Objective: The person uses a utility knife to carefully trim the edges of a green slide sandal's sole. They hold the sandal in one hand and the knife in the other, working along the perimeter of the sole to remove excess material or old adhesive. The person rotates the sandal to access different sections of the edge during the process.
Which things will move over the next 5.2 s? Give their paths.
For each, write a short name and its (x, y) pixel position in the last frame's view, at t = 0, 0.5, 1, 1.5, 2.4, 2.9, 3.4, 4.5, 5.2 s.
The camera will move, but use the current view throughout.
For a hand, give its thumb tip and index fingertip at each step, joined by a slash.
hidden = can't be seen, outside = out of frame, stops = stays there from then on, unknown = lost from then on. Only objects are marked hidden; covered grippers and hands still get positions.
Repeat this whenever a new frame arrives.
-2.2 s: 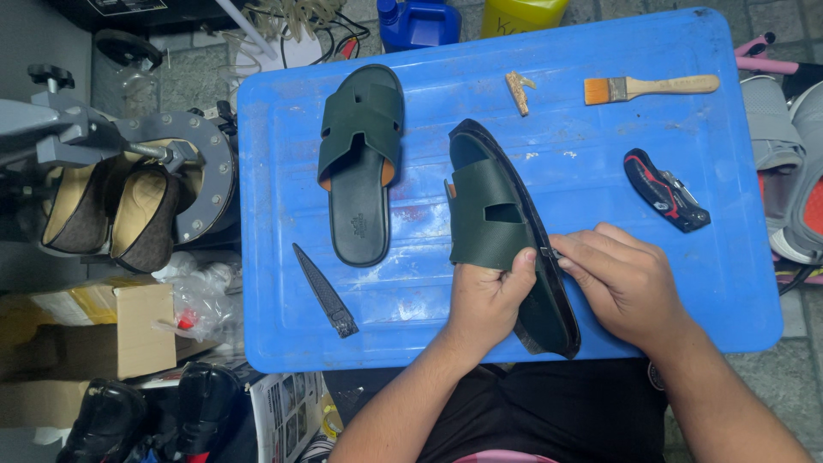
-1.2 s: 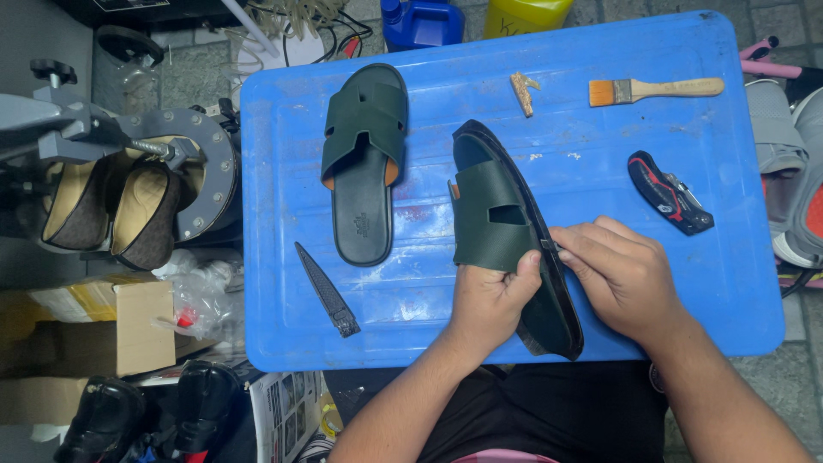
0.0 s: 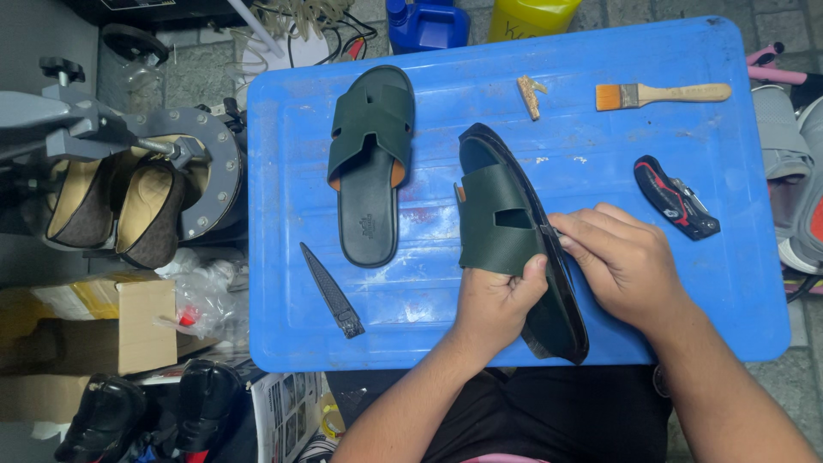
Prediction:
green slide sandal: (519, 239) (521, 239) (521, 240) (520, 239) (512, 236) (506, 233) (520, 259) (524, 263) (528, 264)
small utility knife blade: (552, 230) (551, 224) (550, 221) (549, 218) (540, 206) (550, 219) (565, 252) (580, 253) (593, 246)
left hand: (543, 261)/(545, 269) (545, 260)/(544, 271) (546, 262)/(545, 271) (546, 262)/(543, 273) (557, 259)/(546, 255) (558, 271)/(546, 274) (566, 307)/(560, 299) (570, 329)/(566, 325) (562, 338)/(569, 331)
right hand: (562, 240)/(550, 218) (562, 233)/(549, 210) (560, 230)/(548, 207) (558, 227)/(546, 204) (552, 217)/(539, 195) (558, 230)/(549, 205) (568, 256)/(564, 232) (583, 256)/(576, 230) (594, 251)/(591, 224)

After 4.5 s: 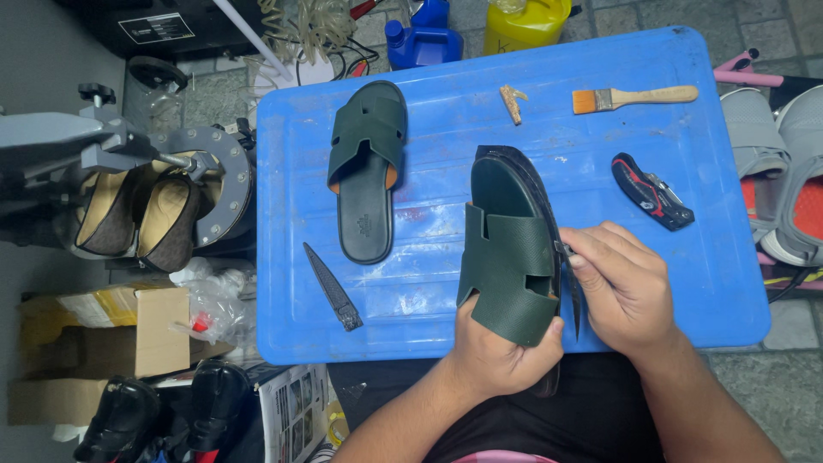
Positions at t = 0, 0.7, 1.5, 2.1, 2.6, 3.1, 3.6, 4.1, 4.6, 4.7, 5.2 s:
green slide sandal: (513, 260) (516, 261) (515, 261) (504, 277) (508, 291) (510, 295) (510, 298) (511, 301) (502, 338) (498, 348) (490, 373)
small utility knife blade: (564, 250) (577, 242) (586, 254) (573, 264) (567, 269) (566, 274) (569, 272) (571, 270) (563, 309) (558, 318) (552, 342)
left hand: (557, 321)/(553, 317) (550, 329)/(555, 321) (553, 344)/(538, 331) (483, 210)/(467, 174) (499, 214)/(508, 196) (504, 221)/(513, 203) (510, 227)/(516, 205) (515, 231)/(519, 209) (505, 277)/(509, 246) (501, 288)/(505, 255) (498, 320)/(496, 286)
right hand: (567, 252)/(560, 228) (578, 247)/(574, 222) (558, 269)/(556, 220) (541, 282)/(538, 233) (566, 277)/(556, 249) (563, 278)/(553, 252) (566, 275)/(552, 250) (567, 272)/(553, 247) (561, 313)/(545, 291) (556, 324)/(541, 301) (548, 347)/(532, 323)

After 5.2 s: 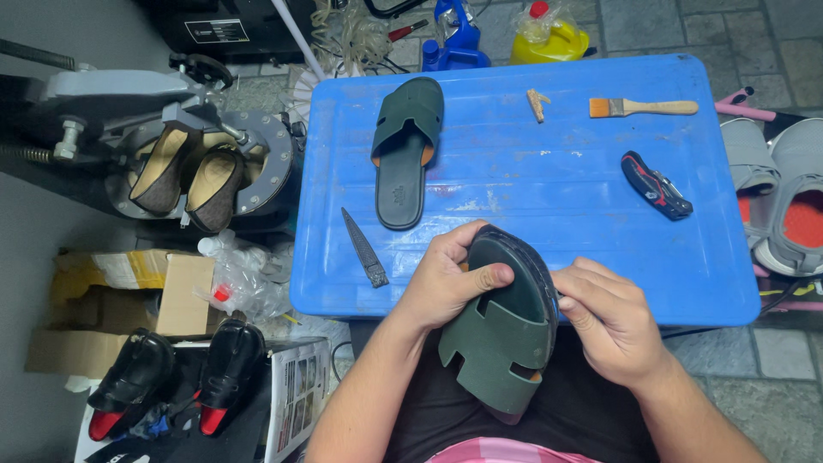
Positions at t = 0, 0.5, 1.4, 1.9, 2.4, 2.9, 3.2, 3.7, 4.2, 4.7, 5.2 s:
green slide sandal: (502, 324) (505, 320) (502, 324) (501, 330) (500, 333) (500, 336) (501, 337) (499, 340) (537, 322) (534, 413) (516, 411)
small utility knife blade: (558, 296) (561, 292) (563, 291) (563, 293) (561, 292) (558, 291) (558, 291) (554, 292) (626, 286) (593, 378) (571, 375)
left hand: (512, 273)/(510, 252) (518, 278)/(514, 258) (525, 293)/(522, 269) (528, 302)/(525, 274) (529, 308)/(525, 279) (530, 315)/(524, 281) (532, 317)/(523, 281) (532, 322)/(521, 286) (592, 308)/(584, 246) (571, 397)/(563, 360) (546, 393)/(544, 361)
right hand: (554, 299)/(541, 280) (558, 295)/(544, 277) (561, 295)/(543, 279) (560, 299)/(540, 283) (558, 300)/(536, 280) (559, 301)/(535, 281) (561, 301)/(535, 284) (563, 299)/(538, 285) (620, 289)/(599, 272) (598, 385)/(579, 363) (576, 382)/(558, 360)

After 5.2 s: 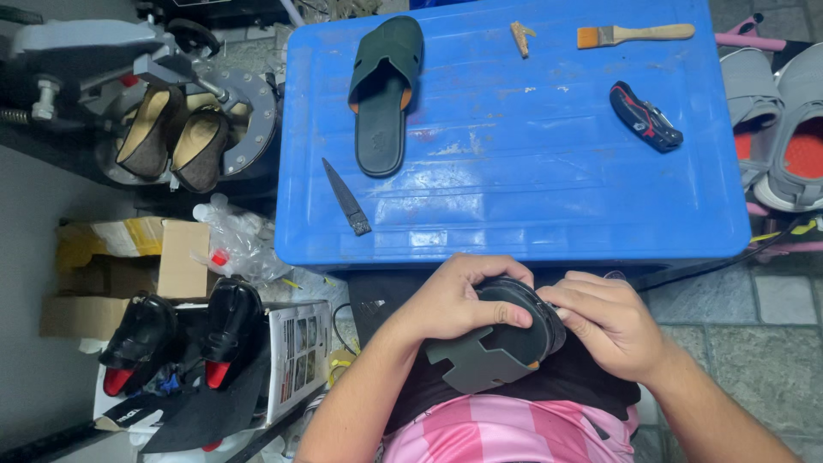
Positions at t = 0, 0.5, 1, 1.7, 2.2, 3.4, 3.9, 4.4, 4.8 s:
green slide sandal: (498, 342) (496, 332) (497, 331) (500, 331) (502, 330) (565, 234) (599, 224) (615, 219) (613, 214)
small utility knife blade: (553, 307) (551, 299) (551, 295) (550, 290) (550, 291) (642, 281) (674, 268) stops
left hand: (526, 322)/(527, 295) (526, 316)/(529, 289) (529, 316)/(531, 285) (531, 316)/(528, 289) (527, 309)/(521, 291) (616, 271)/(647, 218) (649, 258)/(654, 216) (657, 257)/(657, 219) (658, 261)/(658, 225)
right hand: (558, 313)/(541, 294) (557, 306)/(542, 287) (559, 302)/(541, 283) (557, 298)/(537, 281) (559, 299)/(542, 284) (632, 265)/(638, 249) (666, 257)/(665, 242) stops

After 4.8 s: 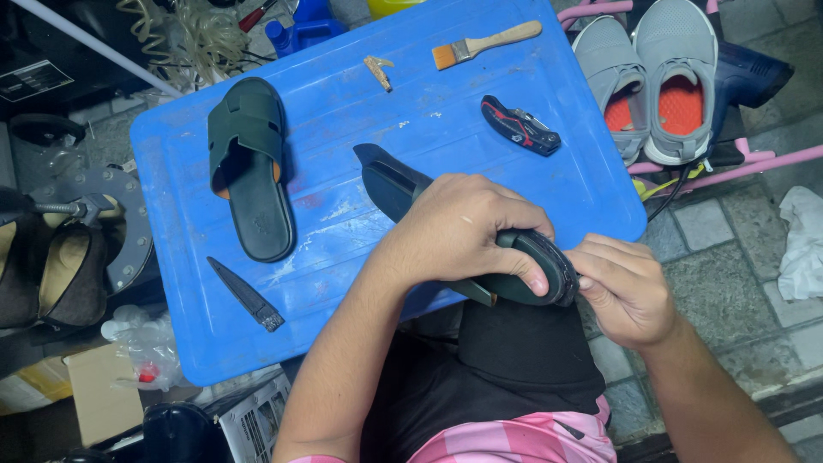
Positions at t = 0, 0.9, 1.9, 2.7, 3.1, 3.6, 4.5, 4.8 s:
green slide sandal: (495, 250) (491, 255) (443, 246) (433, 243) (435, 244) (431, 243) stops
small utility knife blade: (577, 278) (569, 274) (542, 273) (532, 270) (528, 268) (522, 265) (514, 259) (511, 255)
left hand: (546, 293)/(542, 247) (542, 303)/(539, 250) (508, 286)/(421, 213) (503, 282)/(403, 222) stops
right hand: (567, 276)/(561, 258) (568, 277)/(552, 259) (543, 279)/(533, 261) (537, 274)/(524, 255) (533, 271)/(519, 255) (530, 270)/(515, 252) (521, 263)/(506, 245) (519, 261)/(504, 243)

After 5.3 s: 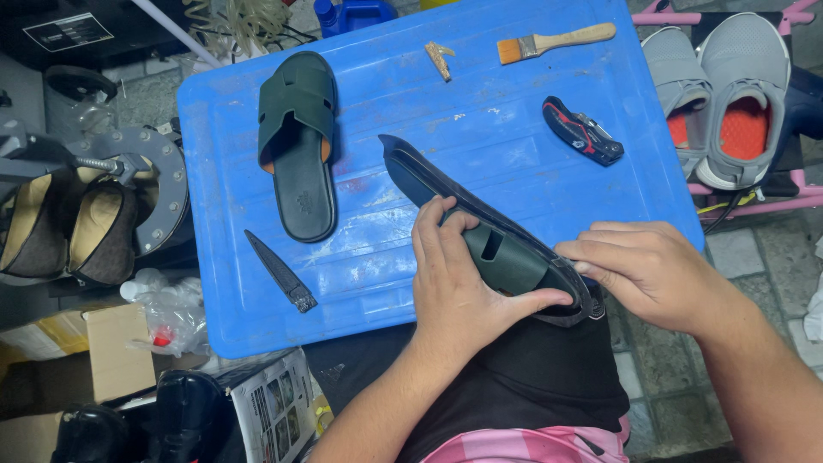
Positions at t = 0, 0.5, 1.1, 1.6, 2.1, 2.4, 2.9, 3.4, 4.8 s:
green slide sandal: (492, 242) (492, 243) (490, 242) (491, 242) (491, 242) (491, 243) (490, 242) (479, 240) (462, 236)
small utility knife blade: (571, 262) (566, 259) (560, 252) (556, 248) (552, 244) (550, 243) (546, 239) (543, 246) (530, 271)
left hand: (564, 300)/(467, 222) (563, 299)/(465, 224) (564, 303)/(464, 221) (564, 302)/(465, 222) (565, 302)/(466, 222) (566, 302)/(467, 222) (567, 303)/(467, 223) (506, 252)/(449, 230) (494, 274)/(478, 266)
right hand: (585, 272)/(563, 248) (579, 267)/(559, 244) (572, 263)/(551, 238) (567, 257)/(547, 231) (562, 255)/(542, 229) (559, 254)/(542, 228) (554, 250)/(533, 225) (554, 254)/(536, 234) (537, 276)/(520, 256)

